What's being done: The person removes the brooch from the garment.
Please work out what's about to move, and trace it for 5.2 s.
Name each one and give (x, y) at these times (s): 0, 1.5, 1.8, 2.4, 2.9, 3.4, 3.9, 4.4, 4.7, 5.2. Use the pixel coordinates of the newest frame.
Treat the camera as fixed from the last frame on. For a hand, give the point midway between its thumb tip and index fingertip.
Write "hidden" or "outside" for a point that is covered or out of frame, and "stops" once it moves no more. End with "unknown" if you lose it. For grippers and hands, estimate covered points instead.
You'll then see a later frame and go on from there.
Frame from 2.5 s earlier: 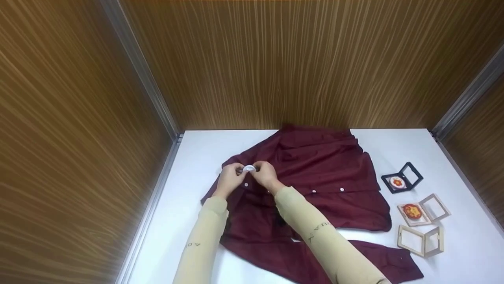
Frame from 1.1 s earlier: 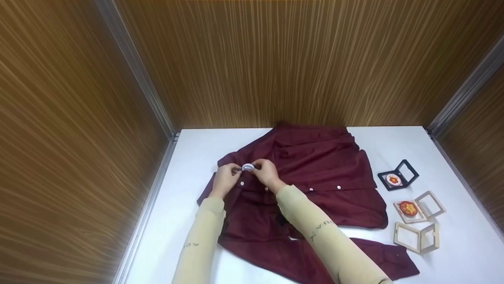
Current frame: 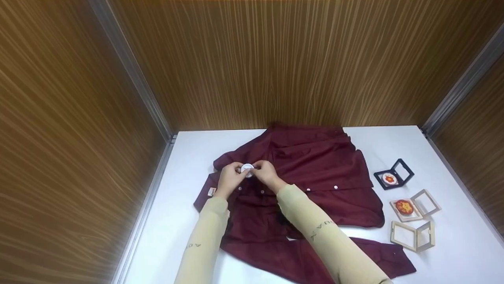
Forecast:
round purple and yellow brooch: (247, 170) (249, 171) (251, 171) (252, 172) (251, 171) (251, 171) (253, 171) (257, 173) (261, 173) (268, 172)
left hand: (251, 167) (251, 169) (252, 169) (253, 172) (252, 170) (252, 169) (256, 171) (260, 172) (263, 172) (269, 172)
right hand: (256, 167) (256, 169) (257, 170) (260, 171) (261, 170) (261, 167) (263, 167) (268, 170) (271, 171) (277, 170)

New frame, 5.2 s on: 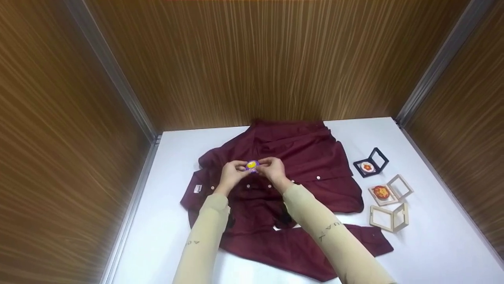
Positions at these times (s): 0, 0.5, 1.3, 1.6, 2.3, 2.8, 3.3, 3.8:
round purple and yellow brooch: (252, 166) (262, 166) (278, 169) (286, 167) (304, 169) (316, 169) (320, 172) (332, 175)
left hand: (254, 166) (263, 166) (279, 169) (285, 170) (296, 169) (305, 170) (312, 170) (321, 174)
right hand: (261, 164) (271, 165) (287, 169) (296, 168) (314, 170) (325, 171) (329, 172) (341, 177)

